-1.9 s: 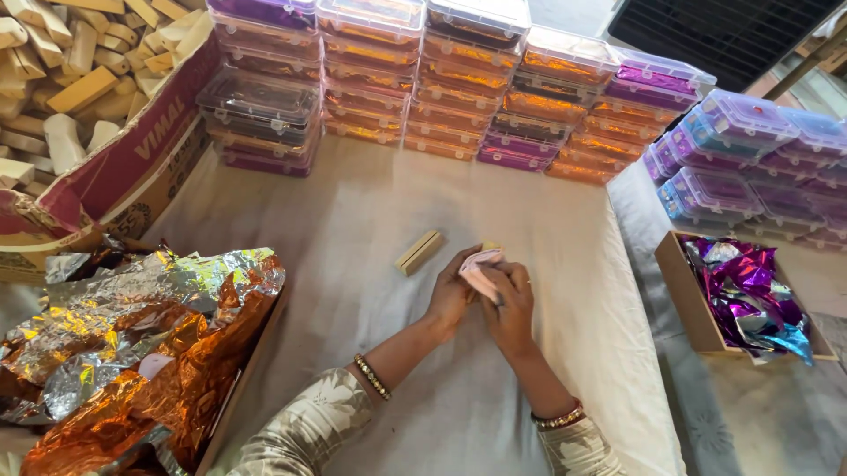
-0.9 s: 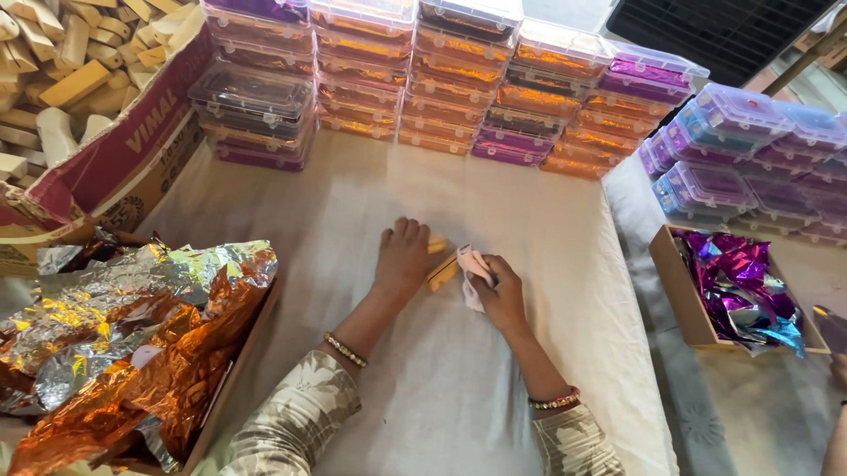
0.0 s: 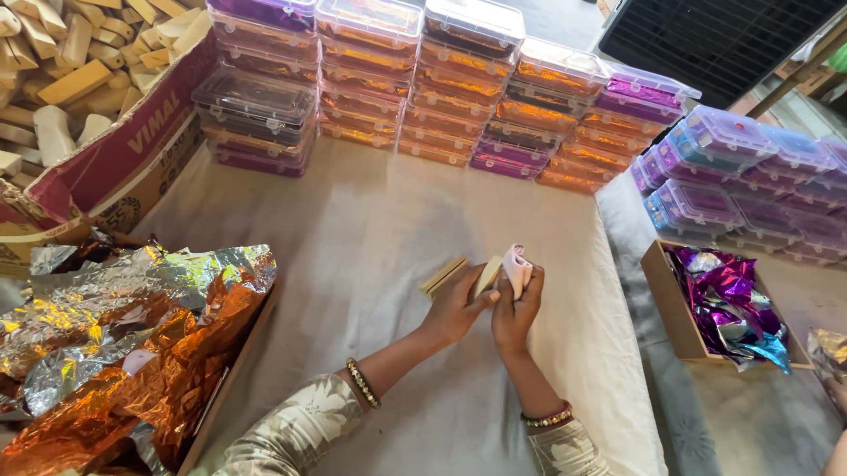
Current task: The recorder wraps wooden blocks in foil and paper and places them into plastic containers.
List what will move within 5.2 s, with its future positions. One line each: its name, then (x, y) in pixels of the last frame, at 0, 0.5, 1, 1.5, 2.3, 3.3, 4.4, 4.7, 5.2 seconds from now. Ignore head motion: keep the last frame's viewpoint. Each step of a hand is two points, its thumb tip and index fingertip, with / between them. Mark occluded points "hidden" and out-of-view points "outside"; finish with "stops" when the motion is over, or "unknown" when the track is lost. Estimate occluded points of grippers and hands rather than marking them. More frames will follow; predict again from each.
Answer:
pink cloth: (517, 268) (508, 274) (499, 278) (457, 294) (468, 281) (457, 290) (504, 267) (524, 275) (524, 275)
wooden block: (442, 275) (442, 275) (442, 275) (442, 275) (499, 260) (519, 259) (511, 269) (516, 282) (526, 279)
wooden block: (487, 276) (480, 275) (474, 269) (444, 254) (439, 252) (459, 254) (450, 263) (446, 263) (428, 266)
left hand: (497, 292)/(490, 267) (472, 267)/(481, 265) (479, 270)/(483, 249) (442, 246)/(447, 229) (454, 250)/(445, 229) (448, 249)/(461, 244) (458, 294)/(452, 249) (441, 275)/(445, 251) (430, 272)/(431, 233)
right hand: (506, 274)/(514, 269) (494, 280)/(503, 274) (485, 287)/(493, 275) (454, 292)/(460, 278) (464, 287)/(468, 276) (463, 297)/(473, 284) (506, 285)/(510, 253) (468, 301)/(462, 269) (475, 289)/(480, 272)

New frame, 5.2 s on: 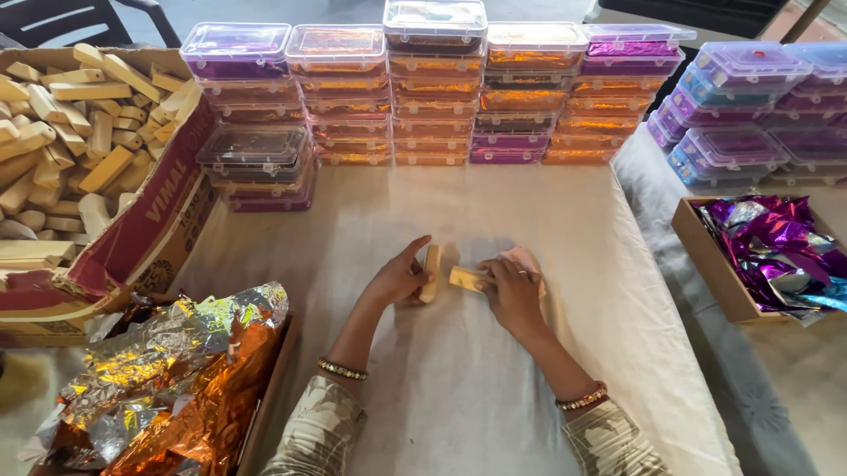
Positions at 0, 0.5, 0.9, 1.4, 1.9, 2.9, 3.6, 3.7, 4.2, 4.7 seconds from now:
wooden block: (470, 279) (473, 282) (464, 288) (466, 273) (459, 267) (450, 255) (453, 260) (453, 260) (454, 252) (450, 263)
wooden block: (430, 272) (439, 291) (455, 297) (462, 283) (456, 275) (447, 266) (452, 271) (452, 272) (453, 263) (448, 273)
left hand: (433, 278)/(428, 239) (443, 293)/(438, 262) (454, 297)/(453, 257) (444, 293)/(450, 260) (437, 284)/(438, 256) (430, 276)/(430, 253) (433, 281)/(434, 256) (432, 280)/(433, 256) (432, 273)/(430, 246) (429, 278)/(428, 255)
right hand: (478, 287)/(480, 269) (476, 298)/(478, 262) (466, 292)/(468, 280) (476, 295)/(479, 266) (479, 287)/(483, 265) (507, 266)/(516, 229) (472, 282)/(472, 257) (472, 282)/(472, 257) (475, 277)/(474, 254) (465, 282)/(469, 259)

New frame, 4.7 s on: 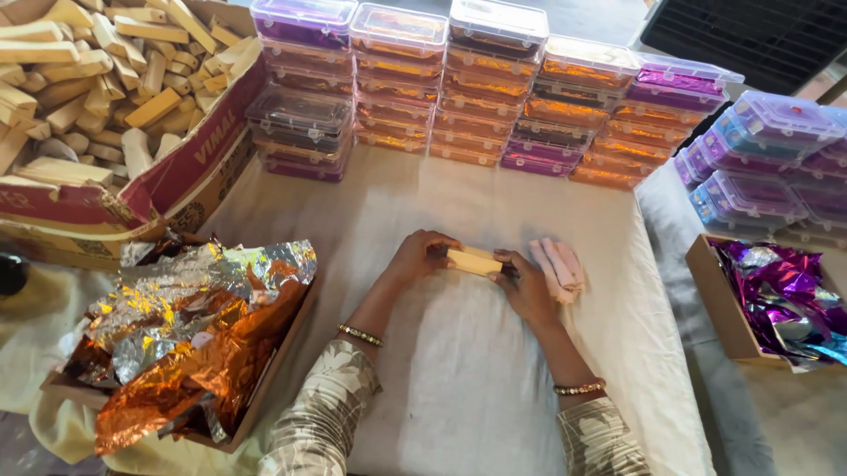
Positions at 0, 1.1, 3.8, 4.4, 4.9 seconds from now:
wooden block: (476, 255) (481, 253) (357, 227) (365, 217) (365, 217)
wooden block: (472, 264) (475, 264) (349, 239) (359, 233) (368, 228)
empty clear plastic container: hidden hidden hidden (378, 285) (493, 275)
right hand: (489, 275)/(496, 254) (495, 270)/(502, 254) (370, 256)/(368, 232) (444, 241)/(445, 216) (549, 280)/(557, 249)

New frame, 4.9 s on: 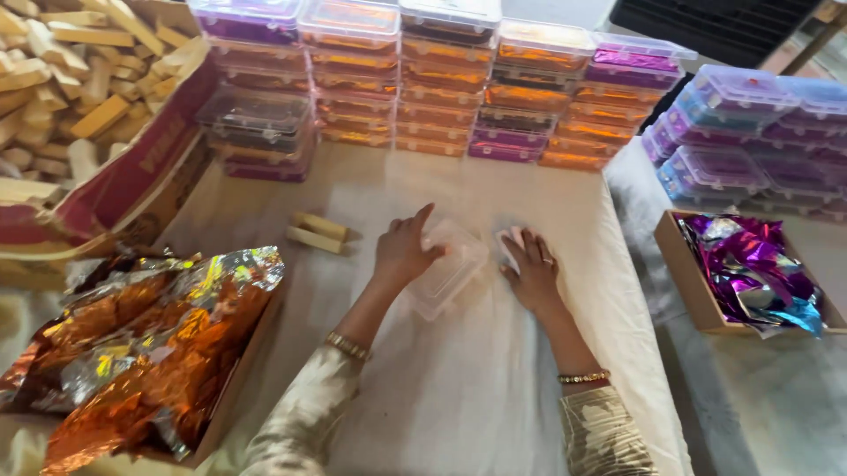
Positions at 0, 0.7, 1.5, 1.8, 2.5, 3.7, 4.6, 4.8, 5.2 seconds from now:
pink cloth: (513, 245) (447, 239) (437, 212) (479, 214) (476, 211) (451, 227) (444, 254) (437, 251) (412, 260)
empty clear plastic container: (443, 268) (443, 249) (436, 248) (445, 245) (441, 259) (422, 234) (417, 235) (424, 251) (440, 253)
left hand: (445, 252)/(426, 203) (440, 291)/(408, 212) (443, 294)/(399, 212) (446, 292)/(408, 216) (444, 272)/(406, 224) (400, 232)/(394, 205) (400, 235)/(427, 226) (410, 241)/(429, 231) (413, 249)/(446, 243)
right hand: (502, 267)/(507, 235) (465, 264)/(451, 234) (451, 240)/(438, 223) (484, 235)/(487, 216) (473, 238)/(483, 210) (469, 251)/(459, 227) (439, 272)/(434, 256) (453, 266)/(439, 250) (431, 284)/(420, 260)

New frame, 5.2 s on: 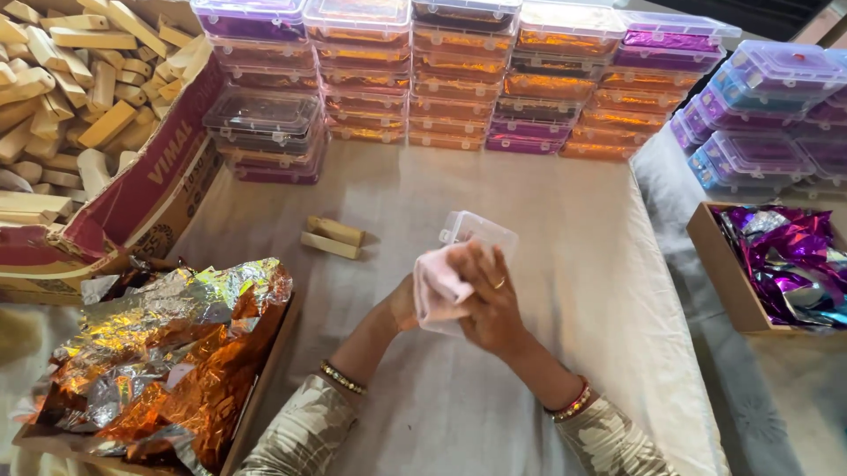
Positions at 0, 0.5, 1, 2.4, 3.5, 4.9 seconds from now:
pink cloth: (443, 282) (434, 290) (520, 219) (492, 243) (544, 218) (563, 210)
empty clear plastic container: (470, 264) (421, 243) (479, 288) (435, 239) (478, 245) (463, 252)
left hand: (442, 261)/(475, 253) (397, 236)/(416, 209) (474, 296)/(481, 248) (438, 249)/(420, 219) (428, 242)/(414, 211) (414, 240)/(419, 235)
right hand: (461, 298)/(449, 274) (445, 301)/(438, 275) (512, 242)/(523, 212) (486, 254)/(489, 228) (530, 234)/(539, 206) (556, 232)/(554, 217)

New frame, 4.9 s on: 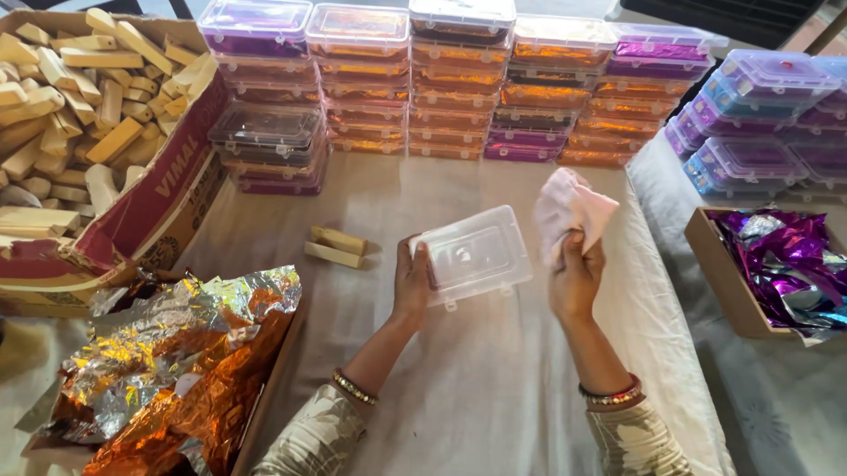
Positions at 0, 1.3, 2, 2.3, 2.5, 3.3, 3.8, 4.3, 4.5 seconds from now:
pink cloth: (572, 214) (561, 276) (542, 267) (572, 238) (599, 223) (491, 253) (495, 247) (489, 275) (459, 296)
empty clear plastic container: (472, 257) (476, 260) (486, 278) (487, 278) (473, 280) (484, 315) (475, 297) (462, 281) (457, 279)
left hand: (424, 245)/(429, 239) (459, 300)/(445, 230) (461, 326)/(458, 240) (456, 280)/(455, 248) (431, 243)/(437, 249) (448, 256)/(466, 239) (421, 244)/(445, 235) (402, 235)/(425, 221) (421, 242)/(418, 224)
right hand: (566, 235)/(563, 221) (560, 250)/(555, 256) (556, 241)/(529, 248) (600, 221)/(582, 224) (619, 223)/(608, 219) (507, 264)/(492, 246) (503, 272)/(490, 249) (498, 285)/(487, 275) (481, 312)/(465, 297)

